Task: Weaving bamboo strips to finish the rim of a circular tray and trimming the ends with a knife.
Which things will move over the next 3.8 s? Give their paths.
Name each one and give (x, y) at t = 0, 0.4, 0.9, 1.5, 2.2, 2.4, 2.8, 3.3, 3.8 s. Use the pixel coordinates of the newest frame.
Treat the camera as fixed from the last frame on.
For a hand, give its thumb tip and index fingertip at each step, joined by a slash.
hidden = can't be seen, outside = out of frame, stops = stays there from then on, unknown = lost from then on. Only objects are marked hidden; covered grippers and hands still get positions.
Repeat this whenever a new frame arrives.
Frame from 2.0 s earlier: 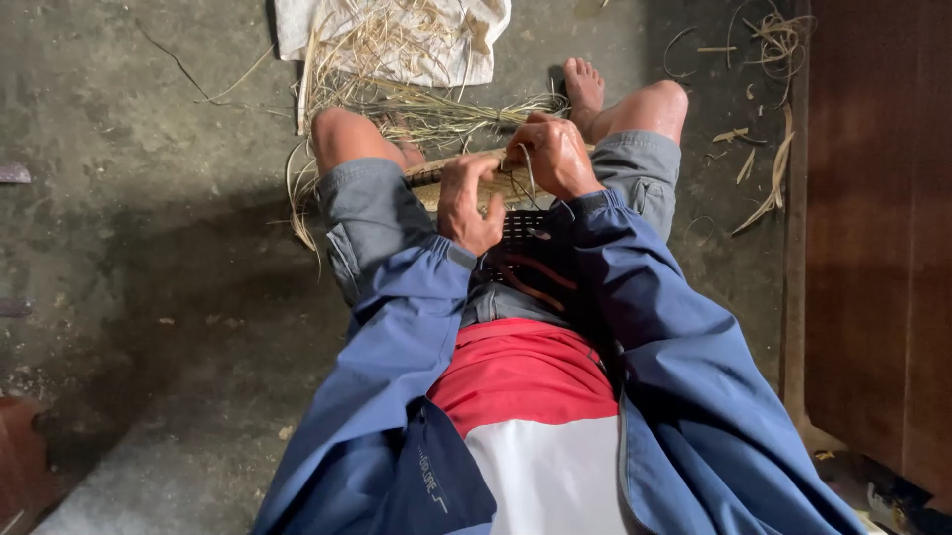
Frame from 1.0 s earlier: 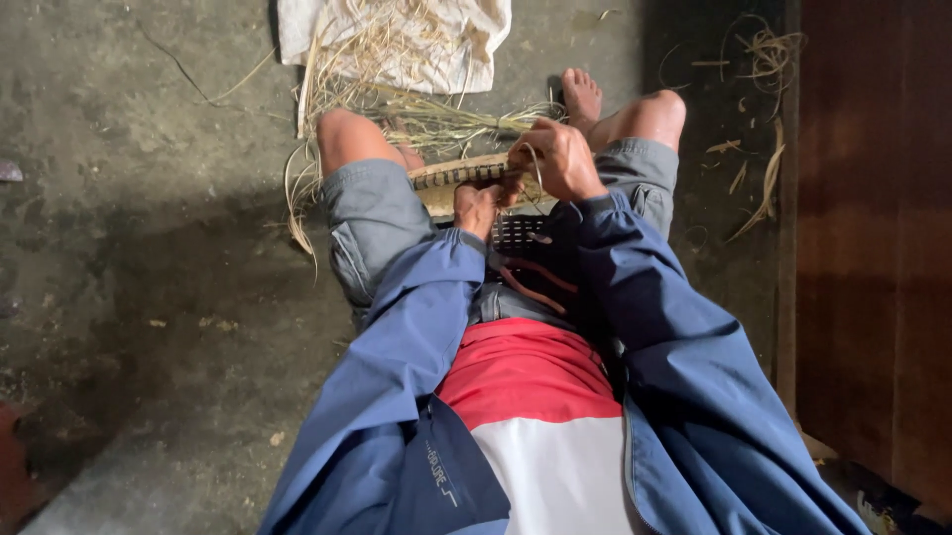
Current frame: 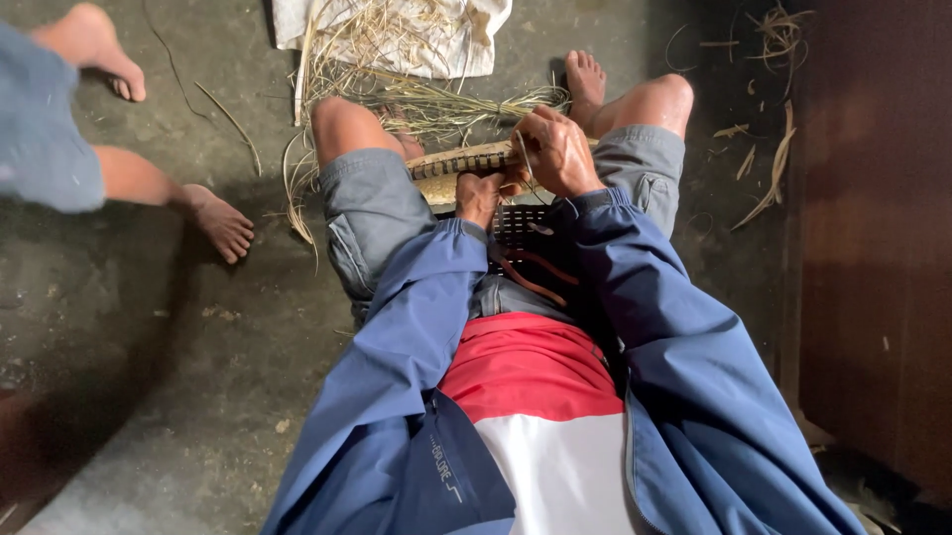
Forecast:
thin bamboo binding strip: (524, 158) (527, 163) (531, 157) (520, 171) (517, 178) (515, 179) (516, 185) (523, 188) (522, 180)
left hand: (515, 175)/(522, 179) (510, 186)/(512, 192) (509, 178)/(502, 185) (508, 187)/(497, 198) (510, 184)/(498, 191) (507, 194)/(511, 193) (522, 191)/(519, 193) (524, 187)/(520, 193) (504, 201)/(503, 202)
right hand: (512, 142)/(518, 136) (512, 146)/(519, 143) (514, 145)/(518, 137) (529, 150)/(527, 143) (519, 175)/(527, 172) (526, 183)/(538, 183) (526, 179)/(537, 177) (523, 171)/(526, 169) (517, 172)/(520, 165)

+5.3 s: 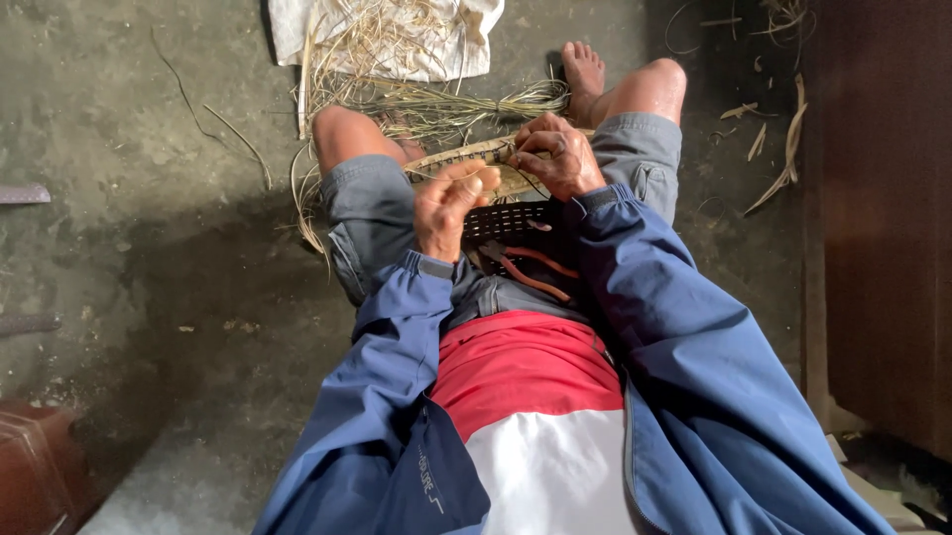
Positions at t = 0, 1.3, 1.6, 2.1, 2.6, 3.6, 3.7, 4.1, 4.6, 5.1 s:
thin bamboo binding strip: (510, 166) (511, 145) (510, 144) (522, 155) (503, 135) (504, 143) (508, 144) (506, 142) (508, 155) (515, 160)
left hand: (478, 178)/(483, 163) (498, 136)/(502, 136) (499, 133)/(505, 134) (483, 166)/(480, 140) (510, 145)/(495, 141) (498, 149)/(492, 139) stops
right hand: (513, 158)/(519, 159) (525, 143)/(522, 134) (515, 154)/(516, 144) (534, 123)/(534, 119) (538, 83)/(525, 99) (514, 117)/(516, 117) (520, 114)/(516, 123) (511, 114)/(507, 117) (516, 126)/(507, 134) (536, 175)/(535, 162)

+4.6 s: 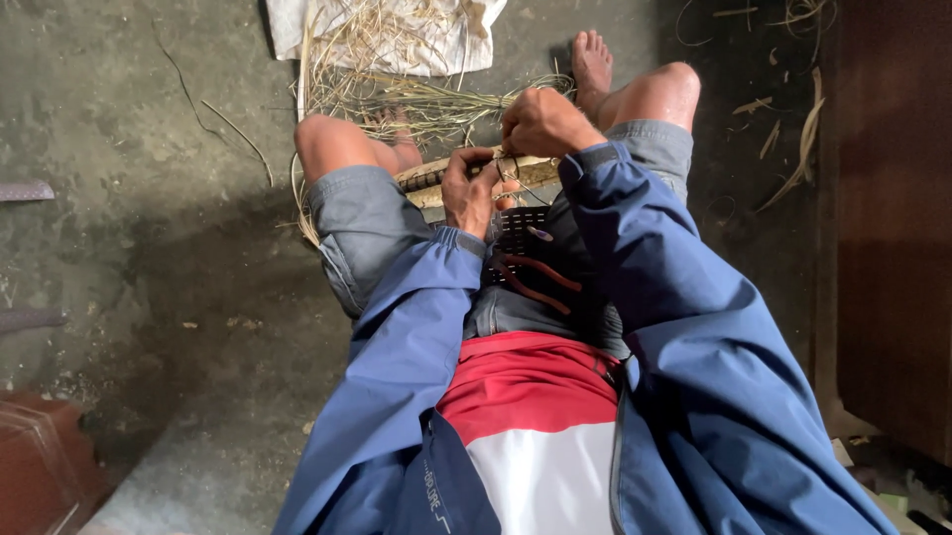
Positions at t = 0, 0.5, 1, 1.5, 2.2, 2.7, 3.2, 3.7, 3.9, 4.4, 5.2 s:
round woven bamboo tray: (492, 178) (496, 176) (500, 179) (500, 175) (500, 184) (509, 176) (505, 182) (507, 183) (509, 189) (503, 193) (497, 192)
left hand: (497, 162)/(490, 152) (501, 164)/(492, 152) (502, 165)/(494, 155) (500, 165)/(500, 155) (505, 170)/(511, 160) (491, 157)/(496, 146) (488, 162)/(480, 156) stops
right hand: (514, 137)/(504, 145) (534, 189)/(533, 175) (511, 176)/(522, 183) (516, 175)/(516, 174) (520, 173)/(519, 183) (536, 173)/(526, 164) (506, 176)/(502, 180) (502, 179)/(504, 176) (504, 215)/(506, 199) (501, 194)/(501, 185) (504, 201)/(496, 204)

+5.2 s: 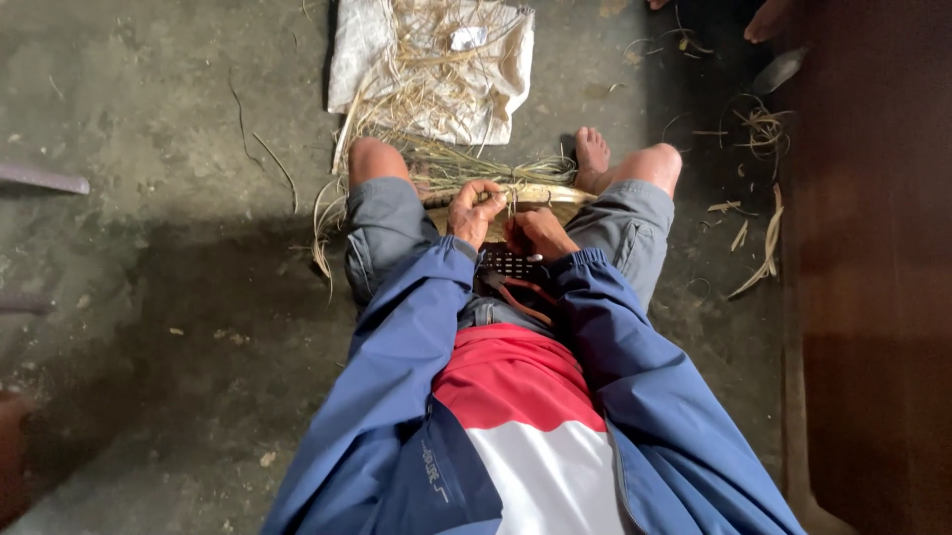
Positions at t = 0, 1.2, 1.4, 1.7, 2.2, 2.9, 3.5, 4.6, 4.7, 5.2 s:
right hand: (511, 226)/(504, 229) (498, 221)/(497, 213) (499, 222)/(498, 216) (500, 223)/(498, 215) (518, 235)/(499, 236) (502, 218)/(502, 209) (502, 220)/(503, 211) (509, 228)/(503, 222) stops

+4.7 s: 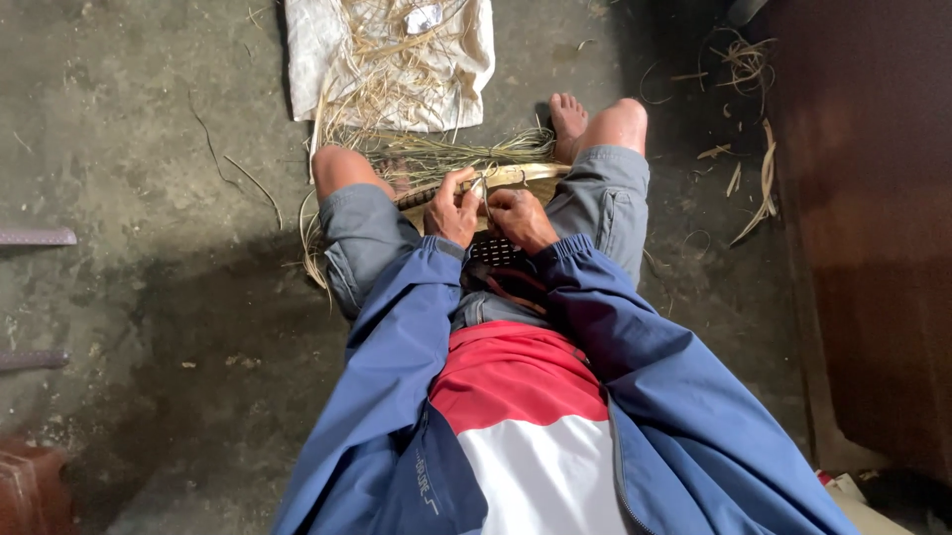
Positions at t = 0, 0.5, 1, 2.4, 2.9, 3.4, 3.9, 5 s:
thin bamboo binding strip: (485, 193) (490, 187) (487, 190) (465, 180) (458, 174) (450, 169) (451, 171) (465, 174)
red-handled pliers: (507, 284) (507, 284) (507, 284) (526, 274) (517, 207) (499, 204) (488, 194) (497, 196)
left hand: (471, 187)/(471, 166) (484, 191)/(472, 174) (466, 198)/(468, 176) (469, 178)/(473, 192) (461, 175)/(464, 181) (457, 177)/(458, 181) (459, 178)/(458, 184) (472, 179)/(475, 188)
right hand: (488, 216)/(482, 210) (491, 208)/(487, 209) (487, 215)/(484, 216) (547, 296)/(534, 280) (504, 248)/(506, 237) (502, 241)/(502, 234) (486, 239)/(487, 232) (491, 242)/(483, 217)

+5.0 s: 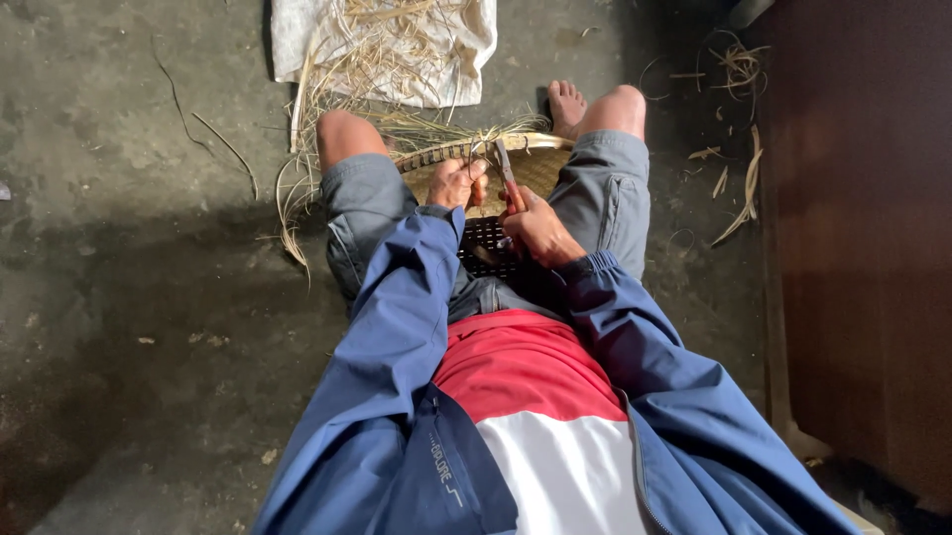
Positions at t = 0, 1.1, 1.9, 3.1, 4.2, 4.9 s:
left hand: (486, 162)/(488, 172) (486, 170)/(487, 171) (483, 172)/(485, 172) (488, 174)/(488, 177) (485, 176)/(485, 173) (465, 169)/(452, 150)
right hand: (509, 230)/(500, 203) (505, 239)/(499, 219) (500, 236)/(495, 217) (515, 288)/(525, 284) (481, 196)/(480, 188) (489, 202)/(496, 201)

